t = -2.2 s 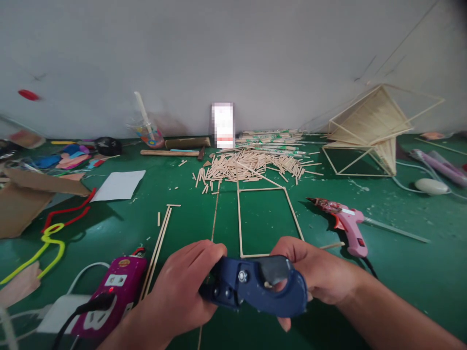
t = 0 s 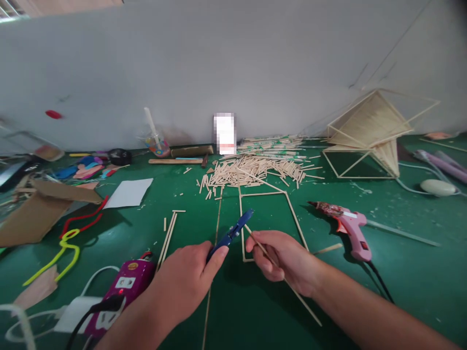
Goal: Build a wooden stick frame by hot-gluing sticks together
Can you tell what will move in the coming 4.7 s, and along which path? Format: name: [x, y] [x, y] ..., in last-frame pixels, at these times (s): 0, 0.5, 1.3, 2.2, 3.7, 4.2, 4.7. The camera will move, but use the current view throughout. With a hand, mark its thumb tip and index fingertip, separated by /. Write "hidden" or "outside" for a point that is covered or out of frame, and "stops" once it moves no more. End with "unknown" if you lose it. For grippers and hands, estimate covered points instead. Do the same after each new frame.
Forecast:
blue cutting pliers: [227, 238] [224, 233] [217, 233] [227, 267] [236, 281] stops
long wooden stick: [283, 276] [280, 272] [283, 266] [276, 264] [280, 286] [278, 284] [276, 284]
left hand: [223, 248]/[214, 270] [212, 254]/[217, 258] [213, 242]/[210, 268] [228, 290]/[212, 227] [232, 306]/[216, 237] [234, 303]/[217, 248] [233, 307]/[211, 255]
right hand: [253, 233]/[248, 251] [247, 235]/[250, 259] [254, 227]/[255, 254] [274, 275]/[265, 277] [280, 288]/[255, 295] [280, 291]/[263, 302] [275, 289]/[272, 313]

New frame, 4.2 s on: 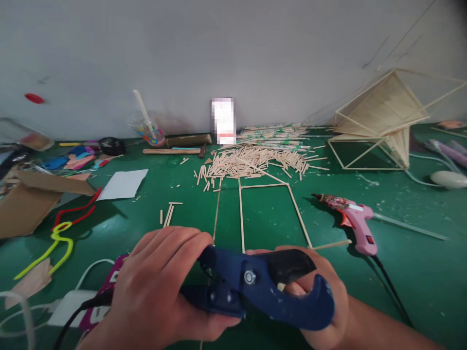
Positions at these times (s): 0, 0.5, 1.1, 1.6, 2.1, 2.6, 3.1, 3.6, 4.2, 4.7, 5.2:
blue cutting pliers: [233, 282] [232, 281] [230, 279] [229, 275] [227, 240] [229, 233] [203, 208] [202, 197] [203, 201] [206, 198] [206, 198]
long wooden stick: [282, 287] [279, 286] [276, 281] [274, 275] [284, 276] [291, 277] [283, 276] [264, 308] [271, 256] [298, 254] [296, 250]
left hand: [232, 303]/[213, 245] [231, 306]/[207, 252] [240, 314]/[207, 256] [238, 314]/[206, 257] [225, 256]/[208, 265] [226, 241]/[207, 270] [198, 216]/[210, 226] [211, 206]/[191, 200] [213, 217]/[207, 204] [241, 257]/[249, 253] [241, 250]/[247, 252]
right hand: [284, 297]/[264, 306] [279, 292]/[274, 317] [278, 288]/[284, 316] [278, 280]/[282, 303] [259, 228]/[254, 252] [249, 227]/[249, 242] [250, 229]/[248, 248] [254, 245]/[248, 261] [292, 244]/[278, 247] [304, 257]/[290, 252] unknown

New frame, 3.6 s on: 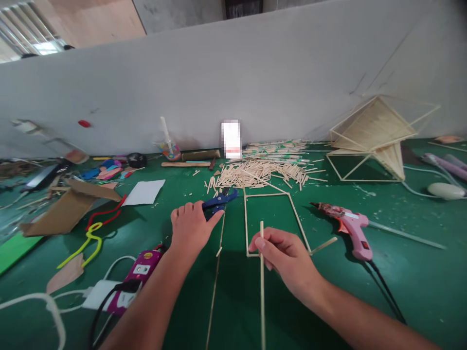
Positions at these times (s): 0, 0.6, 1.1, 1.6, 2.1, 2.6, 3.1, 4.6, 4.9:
long wooden stick: [263, 289] [269, 247] [292, 247] [294, 250] [296, 250] [291, 247] stops
left hand: [220, 211]/[203, 205] [222, 219]/[217, 208] [245, 254]/[252, 251] [246, 250]/[251, 252] [247, 250]/[253, 252] [246, 249]/[253, 250] stops
right hand: [255, 237]/[251, 253] [286, 237]/[275, 240] [292, 244]/[281, 238] unknown

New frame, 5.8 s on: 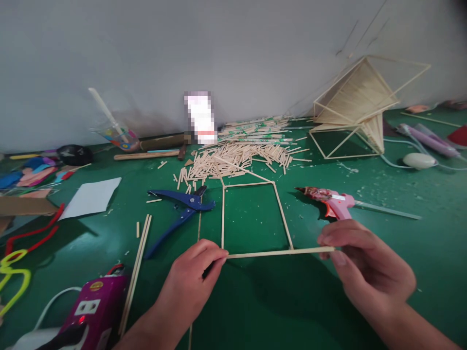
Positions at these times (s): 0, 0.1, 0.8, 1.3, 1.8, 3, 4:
right hand: [331, 254]/[330, 246] [329, 254]/[328, 246] [324, 251]/[324, 247] [326, 252]/[326, 245] [328, 253]/[325, 243] [328, 251]/[326, 245] [359, 245]/[341, 232]

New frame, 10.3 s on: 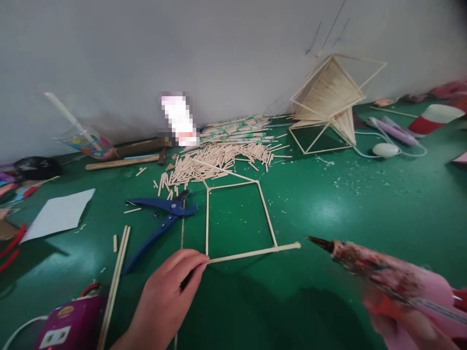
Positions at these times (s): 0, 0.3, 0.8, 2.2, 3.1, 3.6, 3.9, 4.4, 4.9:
pink hot glue gun: hidden [385, 250] [331, 209] stops
left hand: [203, 266]/[209, 264] [204, 265]/[209, 263] [204, 265]/[209, 263] [205, 266]/[211, 263] [207, 265]/[214, 262] [208, 264]/[214, 262] [208, 264]/[214, 261] [211, 263]/[216, 260] [210, 262]/[217, 257]

